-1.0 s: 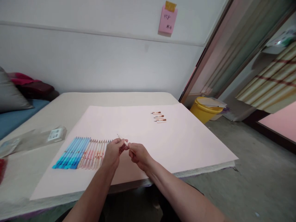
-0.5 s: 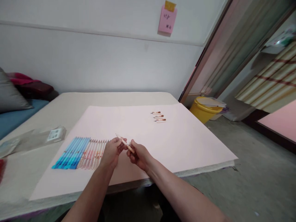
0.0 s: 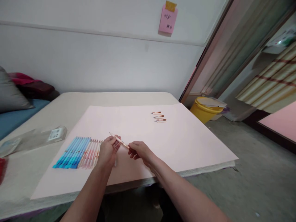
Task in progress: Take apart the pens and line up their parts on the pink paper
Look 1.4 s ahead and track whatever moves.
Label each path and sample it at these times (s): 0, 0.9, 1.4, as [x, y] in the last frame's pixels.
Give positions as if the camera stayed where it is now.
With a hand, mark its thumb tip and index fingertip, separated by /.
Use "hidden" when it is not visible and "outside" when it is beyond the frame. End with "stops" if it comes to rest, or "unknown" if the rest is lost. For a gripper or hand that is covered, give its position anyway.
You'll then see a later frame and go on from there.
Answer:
peach pen with brown end: [121, 142] [118, 157] [118, 157]
left hand: [116, 137]/[117, 136] [107, 137]/[104, 136] [105, 138]/[101, 137]
right hand: [129, 144]/[129, 150] [122, 157]/[121, 156] [129, 151]/[129, 149]

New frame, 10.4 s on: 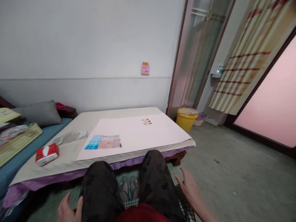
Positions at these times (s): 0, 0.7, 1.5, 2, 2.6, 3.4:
left hand: [79, 197]/[69, 190] [107, 174]/[105, 165] [129, 197]/[132, 197] [130, 200]/[134, 198] [132, 199]/[134, 191] [131, 199]/[135, 193]
right hand: [178, 175]/[180, 169] [149, 167]/[149, 157] [136, 200]/[137, 199] [132, 198]/[129, 194] [129, 200]/[128, 202] [130, 199]/[127, 196]

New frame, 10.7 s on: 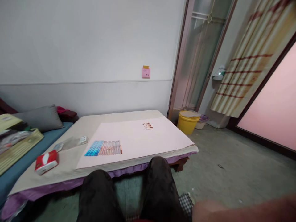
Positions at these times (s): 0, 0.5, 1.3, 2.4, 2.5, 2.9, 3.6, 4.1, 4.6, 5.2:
brown-ended pen barrel: [150, 128] [150, 128] [149, 126] [133, 136] [133, 135] [134, 135] [134, 131] stops
thin pen refill: hidden [146, 112] [147, 127] [132, 139] [132, 138] [132, 139] [134, 137] [133, 139] [132, 138] [125, 136]

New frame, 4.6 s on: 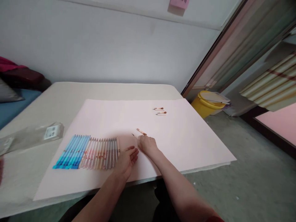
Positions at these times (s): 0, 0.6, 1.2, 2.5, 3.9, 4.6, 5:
brown-ended pen barrel: [142, 132] [142, 132] [142, 132] [142, 132] [139, 131] [125, 141] [125, 141]
thin pen refill: [136, 137] [125, 141] [130, 134] [125, 142] [119, 139] [114, 136] [115, 136]
pale pen front barrel: hidden [128, 145] [111, 136] [118, 139] [109, 136] [104, 133] [105, 132]
left hand: [136, 149]/[134, 146] [133, 144]/[132, 145] [111, 134]/[110, 134] [123, 138]/[121, 140] [115, 135]/[113, 136] [111, 131]/[110, 133] [111, 131]/[112, 133]
right hand: [140, 141]/[141, 141] [133, 147]/[132, 145] [139, 139]/[136, 140] [130, 144]/[132, 146] [141, 132]/[141, 133] [129, 142]/[126, 142] [129, 142]/[126, 143]

